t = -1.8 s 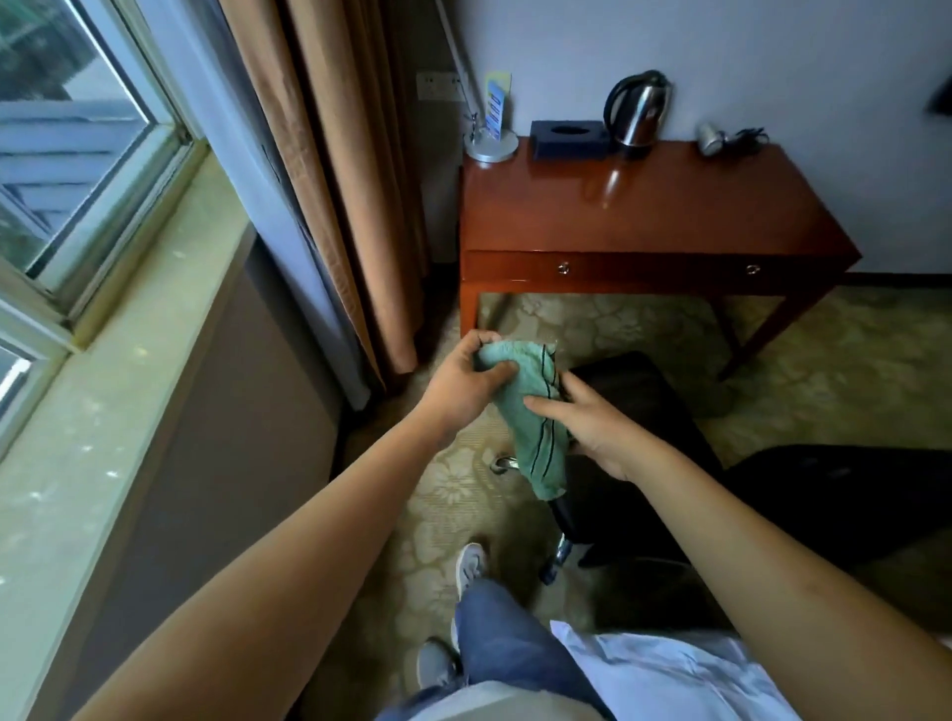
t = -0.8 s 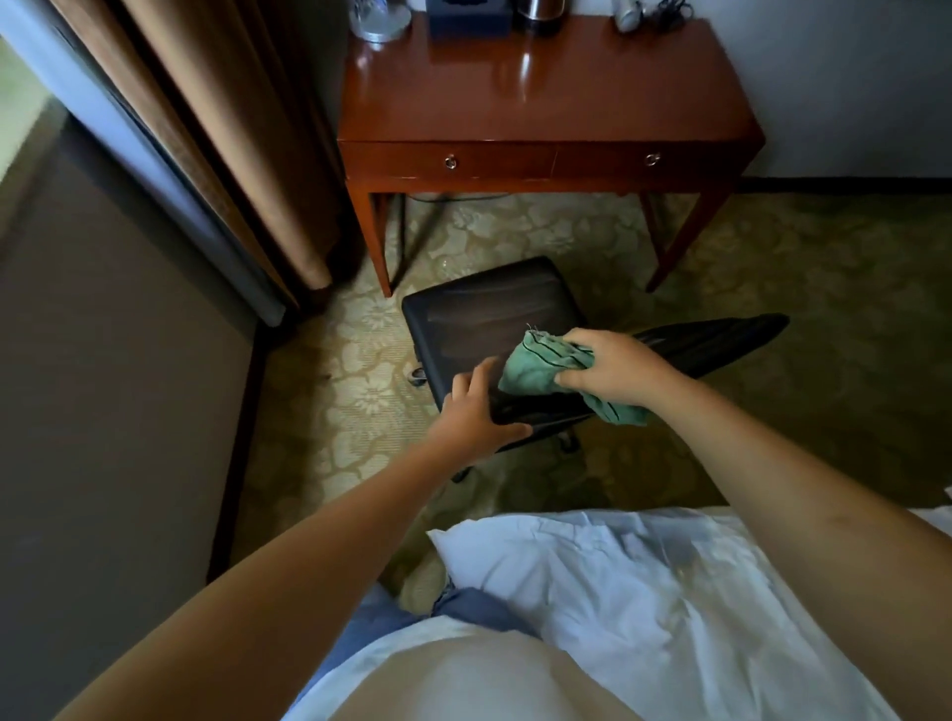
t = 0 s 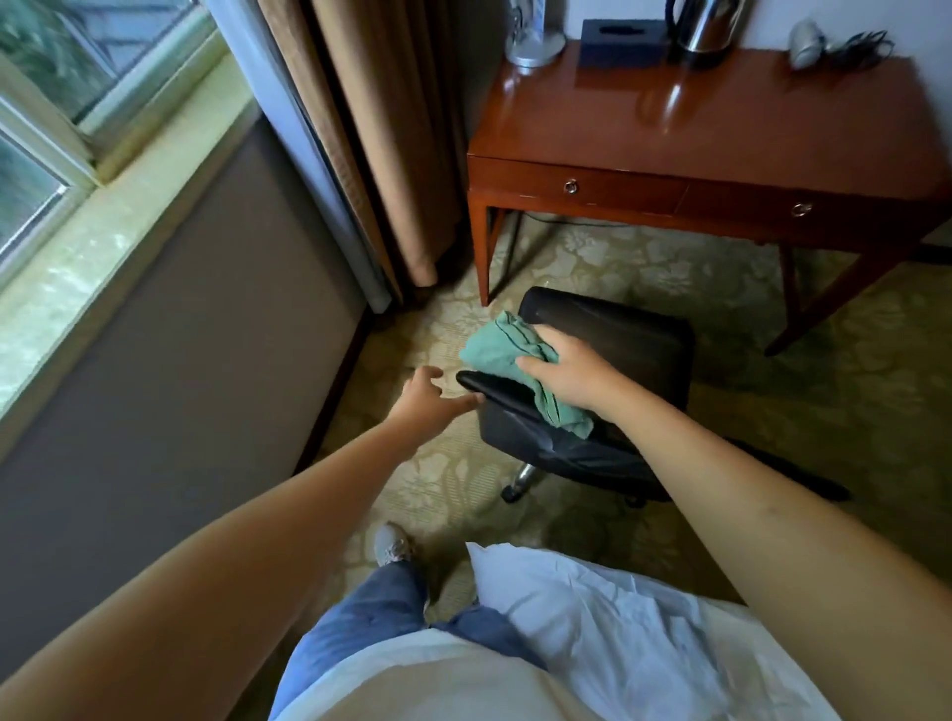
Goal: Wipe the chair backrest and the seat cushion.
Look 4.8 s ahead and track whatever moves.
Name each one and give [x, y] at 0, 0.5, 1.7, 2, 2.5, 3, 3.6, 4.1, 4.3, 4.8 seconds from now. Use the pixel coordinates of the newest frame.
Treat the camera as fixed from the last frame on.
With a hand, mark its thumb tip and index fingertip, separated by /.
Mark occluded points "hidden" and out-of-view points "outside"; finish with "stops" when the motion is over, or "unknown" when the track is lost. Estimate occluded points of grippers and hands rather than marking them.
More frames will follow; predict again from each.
green cleaning cloth: [513, 357] [486, 325] [473, 180] [470, 201] [481, 181] [489, 181] [460, 131] [452, 139] [447, 167] [462, 157]
black office chair: [602, 416] [573, 408] [520, 330] [513, 326] [507, 297] [506, 279] [499, 262] stops
left hand: [484, 394]/[443, 371] [431, 296]/[435, 300] [456, 165]/[464, 169] [449, 187]/[464, 172] [447, 203]/[462, 182] [451, 204]/[460, 180] [447, 195]/[459, 199] [422, 156]/[425, 163] [420, 155]/[416, 165] [425, 147]/[436, 170]
right hand: [516, 360]/[521, 331] [484, 334]/[494, 301] [468, 175]/[484, 171] [460, 196]/[476, 190] [476, 164]/[482, 165] [484, 163]/[490, 167] [461, 130]/[467, 128] [455, 151]/[458, 140] [441, 194]/[445, 180] [458, 157]/[466, 152]

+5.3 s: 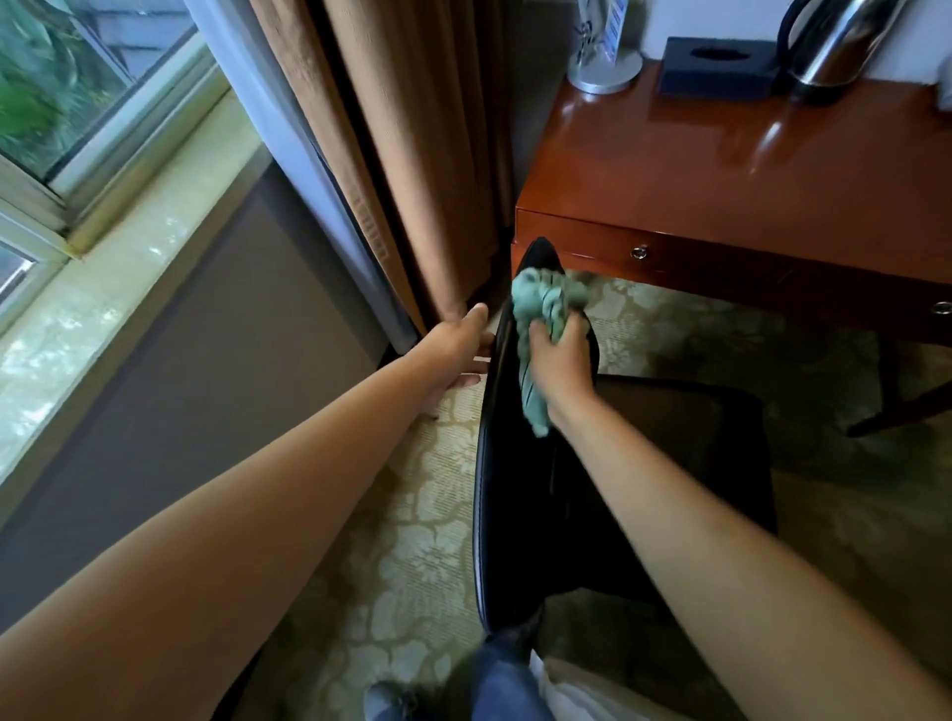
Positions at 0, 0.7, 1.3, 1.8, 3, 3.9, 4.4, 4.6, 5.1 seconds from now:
green cleaning cloth: [538, 315] [536, 333] [538, 306] [474, 327] [510, 411] [563, 306] [588, 290] [555, 325] [508, 405]
black office chair: [562, 461] [564, 454] [562, 441] [560, 430] [595, 384] [600, 362] [574, 387] [567, 432] [570, 545]
left hand: [480, 305]/[501, 344] [468, 334]/[494, 374] [452, 339]/[485, 383] [435, 332]/[446, 362] [486, 319]/[460, 341] [506, 275]/[493, 319] [501, 275]/[498, 310] [488, 298]/[488, 314] [467, 382]/[463, 385]
right hand: [533, 318]/[548, 312] [528, 335]/[545, 324] [528, 315]/[550, 295] [486, 360]/[487, 330] [512, 436]/[517, 410] [549, 303]/[564, 293] [575, 289]/[585, 291] [539, 327]/[551, 324] [509, 427]/[510, 403]

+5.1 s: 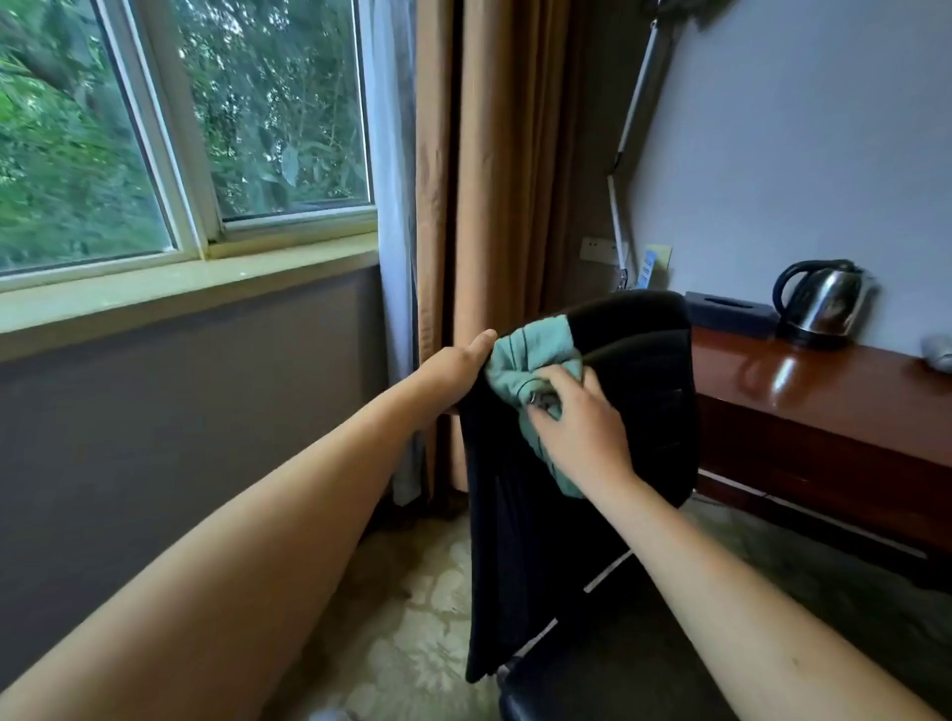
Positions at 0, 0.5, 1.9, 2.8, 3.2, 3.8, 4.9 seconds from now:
green cleaning cloth: [533, 375] [487, 546] [506, 457] [535, 558] [499, 413] [514, 505] [527, 553]
black office chair: [588, 505] [584, 495] [583, 498] [610, 476] [604, 490] [607, 472] [591, 481]
left hand: [499, 326]/[488, 368] [477, 345]/[494, 387] [451, 432]/[492, 456] [479, 456]/[510, 475] [459, 460]/[498, 485] [458, 469]/[475, 490] [523, 470]/[517, 495]
right hand: [528, 401]/[534, 376] [514, 603]/[507, 569] [521, 460]/[528, 472] [497, 590]/[494, 576] [516, 413]/[511, 404] [476, 533]/[480, 527] [479, 564]/[474, 554]

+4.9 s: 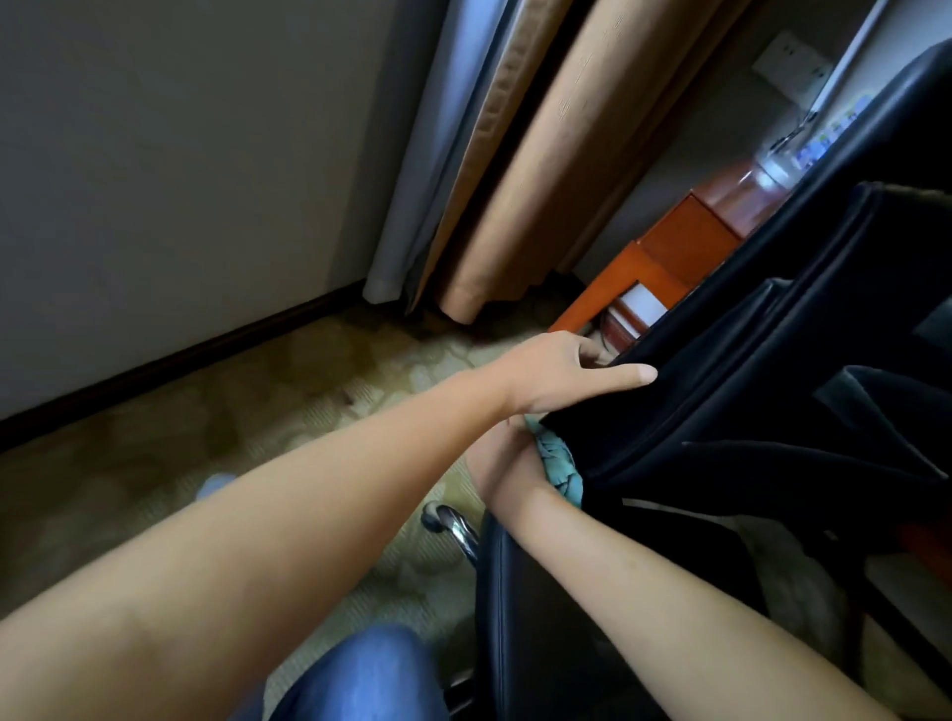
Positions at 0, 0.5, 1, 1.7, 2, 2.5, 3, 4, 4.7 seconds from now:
green cleaning cloth: [556, 461] [568, 459] [587, 457] outside outside outside [790, 258] outside outside
black office chair: [773, 446] [766, 460] [864, 490] [949, 572] [902, 474] [901, 456] [900, 466] [906, 463] [851, 419]
left hand: [653, 373]/[595, 393] [639, 364]/[601, 393] [664, 351]/[600, 384] outside outside outside outside outside outside

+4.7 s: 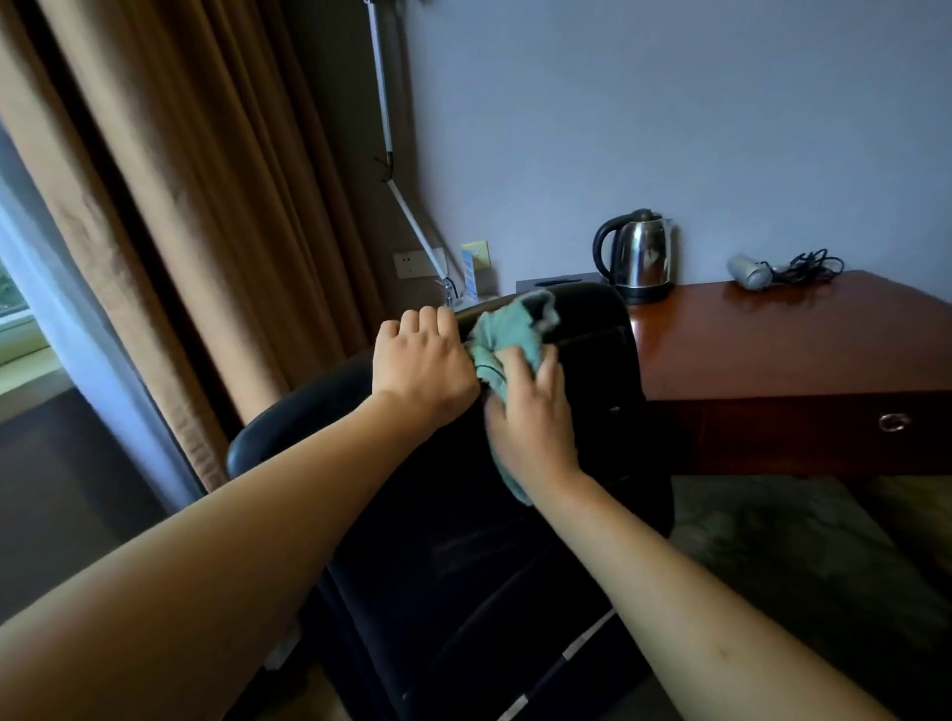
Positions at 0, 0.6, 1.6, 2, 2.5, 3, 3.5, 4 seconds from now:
green cleaning cloth: [509, 345] [579, 322] [673, 409] [659, 354] [692, 452] [683, 586] [687, 560] [655, 315]
black office chair: [483, 565] [507, 542] [517, 517] [514, 510] [515, 508] [527, 511] [528, 496] [521, 500]
left hand: [460, 347]/[440, 327] [513, 345]/[470, 301] [547, 341]/[480, 317] [572, 357]/[575, 314] [579, 388]/[587, 358] [578, 395]/[587, 370] stops
right hand: [501, 387]/[512, 357] [563, 346]/[577, 323] [666, 377]/[660, 383] [651, 348]/[647, 348] [672, 404]/[674, 413] [682, 516]/[674, 526] [677, 491]/[669, 501] [654, 314]/[640, 304]

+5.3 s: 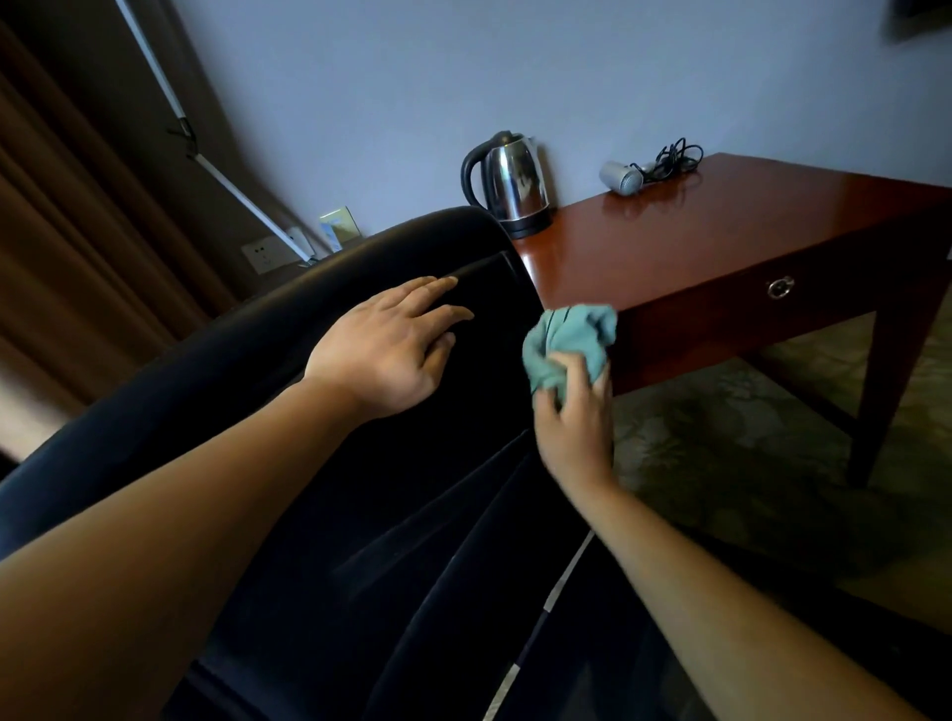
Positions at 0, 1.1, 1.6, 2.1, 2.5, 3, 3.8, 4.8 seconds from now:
green cleaning cloth: [567, 348] [541, 325] [490, 461] [391, 585] [535, 298] [461, 392] [503, 367] outside
black office chair: [416, 520] [405, 561] [403, 569] [405, 573] [409, 565] [420, 565] [408, 572] [425, 563]
left hand: [451, 333]/[468, 304] [386, 377]/[403, 331] [331, 463]/[353, 405] [335, 453]/[349, 383] [346, 448]/[358, 370] [355, 447]/[369, 368] [350, 434]/[363, 357] [290, 525]/[300, 460]
right hand: [542, 391]/[545, 365] [531, 364]/[526, 335] [492, 519]/[478, 480] [397, 655]/[381, 609] [522, 338]/[526, 302] [479, 440]/[457, 407] [489, 410]/[492, 371] outside

